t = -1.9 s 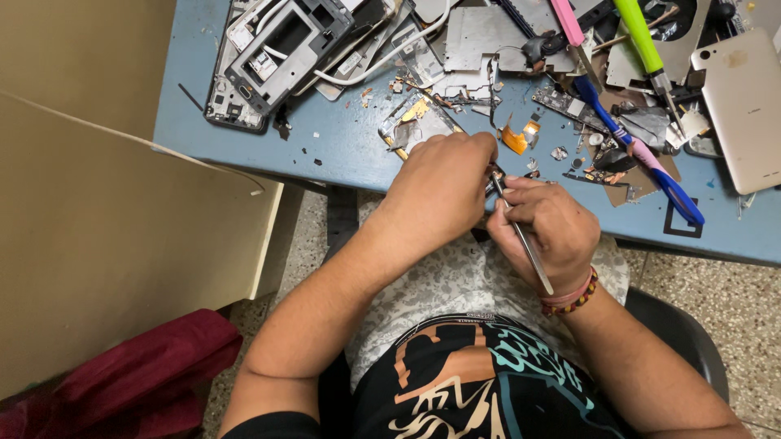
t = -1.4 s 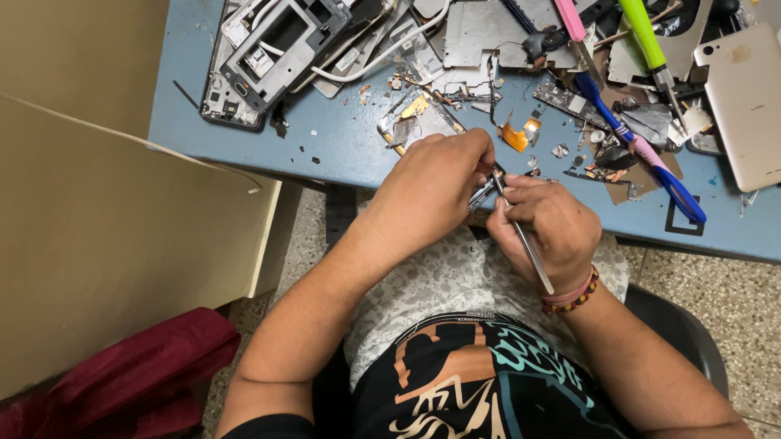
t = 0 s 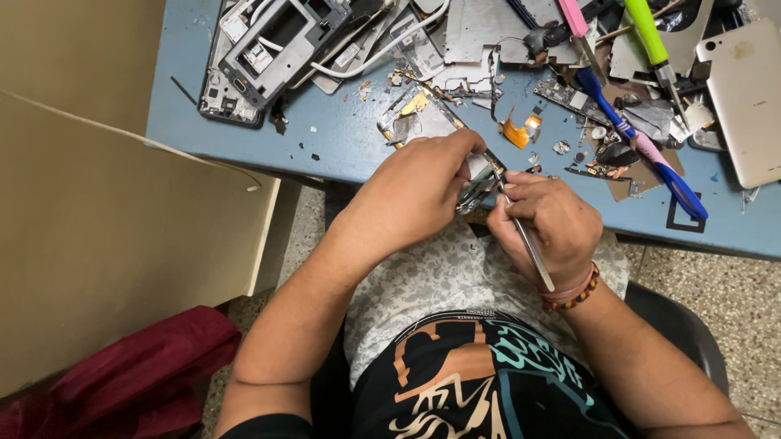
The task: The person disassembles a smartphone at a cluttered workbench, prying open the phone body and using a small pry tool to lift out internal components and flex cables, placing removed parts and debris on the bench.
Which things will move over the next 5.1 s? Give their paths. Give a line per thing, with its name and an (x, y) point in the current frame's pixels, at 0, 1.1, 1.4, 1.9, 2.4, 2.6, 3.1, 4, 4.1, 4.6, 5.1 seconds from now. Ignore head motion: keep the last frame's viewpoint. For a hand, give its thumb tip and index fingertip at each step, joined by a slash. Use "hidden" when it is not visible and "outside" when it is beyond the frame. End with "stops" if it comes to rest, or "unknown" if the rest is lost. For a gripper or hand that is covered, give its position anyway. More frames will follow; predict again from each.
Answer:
opened smartphone frame with yellow tape: (434, 130) (438, 137) (444, 141) (445, 142) (444, 141) (444, 142) (444, 148) stops
metal tweezers (pry tool): (522, 233) (523, 233) (524, 232) (523, 233) (523, 232) (523, 232) (534, 228) (573, 215) (575, 215) (586, 217) (575, 220)
thin copper-brown flex strip: hidden hidden hidden (447, 221) (442, 198) (432, 187) (444, 152) (445, 148) (445, 146) (472, 140) hidden
left hand: (459, 171)/(476, 149) (453, 181)/(464, 162) (448, 189)/(458, 165) (432, 209)/(467, 158) (438, 194)/(453, 170) (431, 197)/(445, 166) (443, 170)/(426, 156) (444, 166)/(425, 152) (444, 166)/(427, 155) (464, 190)/(466, 172) (427, 149)/(427, 121)
right hand: (496, 202)/(512, 209) (497, 202)/(514, 209) (498, 201)/(514, 210) (496, 202)/(512, 209) (497, 199)/(513, 208) (496, 201)/(512, 208) (505, 199)/(524, 202) (534, 187)/(555, 189) (536, 187)/(555, 187) (550, 192)/(567, 181) (536, 195)/(554, 186)

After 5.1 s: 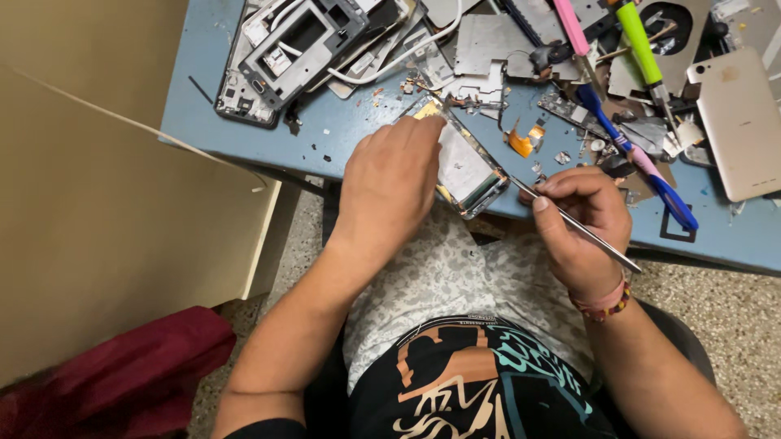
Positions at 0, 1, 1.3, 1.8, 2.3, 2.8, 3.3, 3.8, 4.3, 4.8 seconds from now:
opened smartphone frame with yellow tape: (451, 156) (448, 154) (450, 156) (455, 173) (447, 172) (449, 173) (450, 175) (462, 166) (479, 148) (451, 174)
metal tweezers (pry tool): (576, 226) (571, 229) (590, 223) (593, 231) (504, 229) (505, 219) (518, 219) (520, 219) (516, 205) (516, 199)
left hand: (437, 152)/(438, 125) (421, 179)/(436, 137) (445, 215)/(481, 140) (471, 220)/(479, 125) (463, 212)/(451, 122) (468, 213)/(455, 131) (476, 217)/(466, 139) (468, 178)/(457, 135) (487, 173)/(493, 155) (489, 170)/(489, 157)
right hand: (538, 201)/(555, 193) (538, 203)/(554, 199) (556, 198)/(573, 196) (564, 204)/(577, 201) (464, 203)/(490, 181) (488, 183)/(496, 172) (504, 186)/(505, 178) (494, 186)/(505, 179) (498, 174)/(506, 168) (496, 169)/(502, 157)

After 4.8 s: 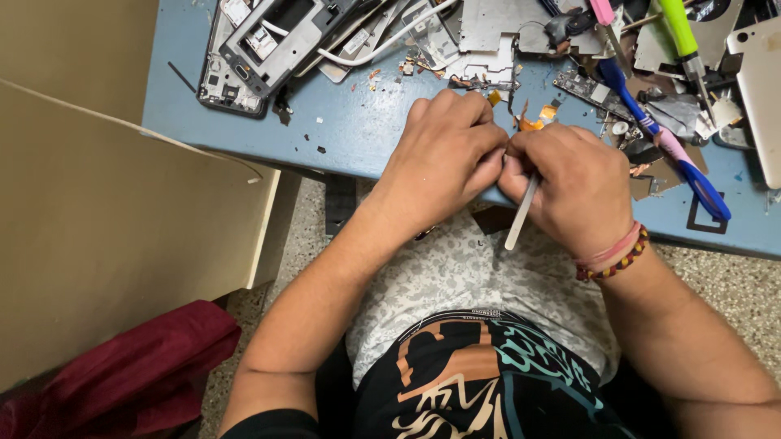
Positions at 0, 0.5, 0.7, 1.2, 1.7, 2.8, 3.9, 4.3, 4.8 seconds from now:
opened smartphone frame with yellow tape: (458, 165) (457, 165) (457, 166) (458, 169) (464, 170) (459, 188) (470, 162) (467, 163) (456, 160)
metal tweezers (pry tool): (530, 193) (532, 199) (537, 202) (546, 196) (551, 188) (548, 193) (544, 202) stops
left hand: (500, 162)/(500, 147) (499, 157)/(504, 138) (500, 154)/(505, 135) (499, 153)/(504, 136) (483, 157)/(503, 129) (423, 291)/(436, 285) (454, 184)/(440, 175) (443, 188)/(431, 180) (450, 230)/(423, 203)
right hand: (507, 160)/(514, 147) (507, 162)/(512, 145) (511, 166)/(513, 150) (520, 161)/(533, 152) (535, 159)/(535, 145) (530, 164)/(523, 140) (526, 174)/(533, 149) (526, 174)/(533, 148) (516, 172)/(524, 149)

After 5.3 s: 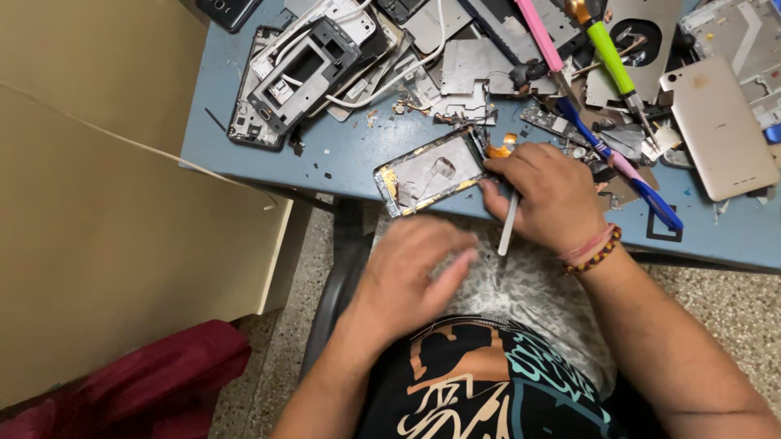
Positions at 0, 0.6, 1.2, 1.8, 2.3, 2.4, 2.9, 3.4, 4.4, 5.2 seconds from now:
opened smartphone frame with yellow tape: (431, 172) (430, 162) (424, 166) (422, 162) (410, 154) stops
metal tweezers (pry tool): (511, 207) (512, 201) (521, 199) (512, 185) (494, 189) (491, 191) (488, 190) (488, 185) (486, 181) (497, 178)
left hand: (470, 259)/(468, 242) (454, 202)/(452, 180) (440, 209)/(466, 171) (467, 190)/(458, 166) (443, 195)/(450, 161) (440, 196)/(447, 160) (450, 180)/(445, 160) (457, 176)/(454, 164) (458, 178)/(455, 166) (458, 171)/(453, 164)
right hand: (484, 184)/(490, 168) (478, 181)/(490, 167) (480, 177)/(480, 145) (483, 164)/(488, 149) (473, 168)/(462, 149) (475, 173)/(457, 148) (466, 172)/(463, 157) (470, 174)/(468, 158) stops

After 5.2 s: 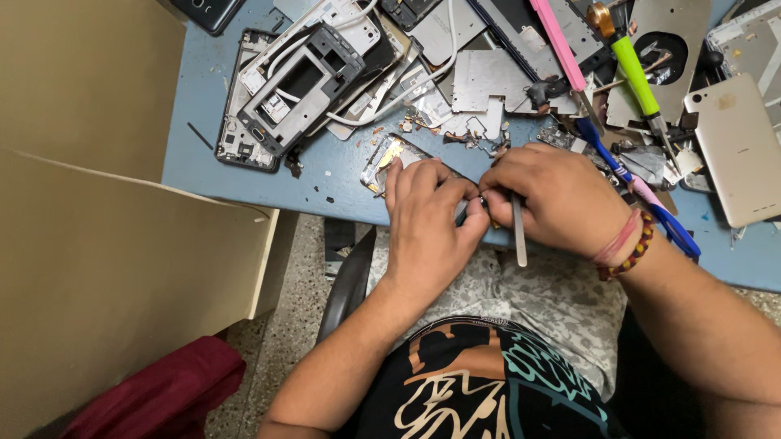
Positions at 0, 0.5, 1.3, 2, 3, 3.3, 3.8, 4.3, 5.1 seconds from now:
metal tweezers (pry tool): (517, 212) (508, 209) (506, 219) (514, 218) (518, 212) (518, 210) (533, 200) (531, 198) (554, 193)
left hand: (477, 205)/(470, 197) (476, 205)/(470, 198) (474, 203)/(466, 190) (473, 206)/(467, 197) (473, 200)/(466, 192) (475, 198)/(465, 190) (473, 203)/(466, 191) (472, 210)/(467, 198) (453, 210)/(475, 199)
right hand: (490, 202)/(489, 188) (488, 204)/(487, 187) (486, 216)/(480, 191) (496, 204)/(497, 188) (499, 196)/(500, 182) (499, 193)/(498, 179) (511, 174)/(516, 158) (512, 176)/(509, 163) (526, 164)/(517, 148)

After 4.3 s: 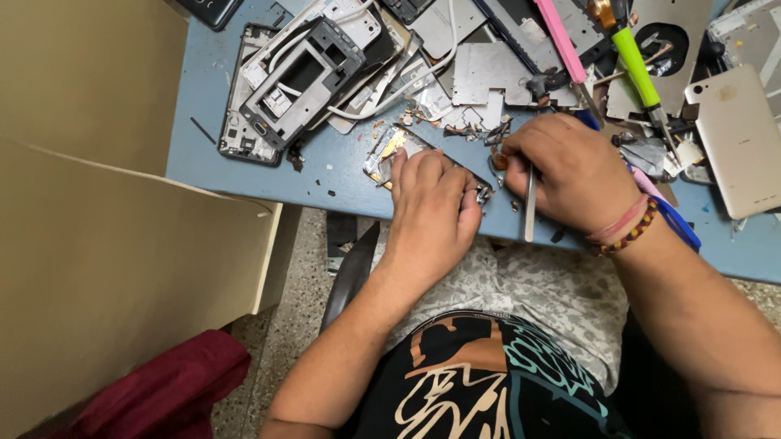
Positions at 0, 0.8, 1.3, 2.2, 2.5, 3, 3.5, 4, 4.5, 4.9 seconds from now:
metal tweezers (pry tool): (531, 189) (554, 184) (551, 215) (555, 226) (556, 227) (555, 225) (561, 225) (562, 225) (553, 231) (550, 232)
left hand: (472, 202)/(468, 190) (454, 203)/(476, 191) (462, 200)/(472, 185) (480, 214)/(480, 203) stops
right hand: (512, 167)/(509, 155) (526, 155)/(517, 140) (511, 184)/(503, 167) (511, 214)/(523, 199) (513, 215)/(525, 204) (512, 215)/(522, 204) (515, 208)/(531, 204) (513, 213)/(526, 208) (509, 223)/(518, 213) (507, 222)/(516, 212)

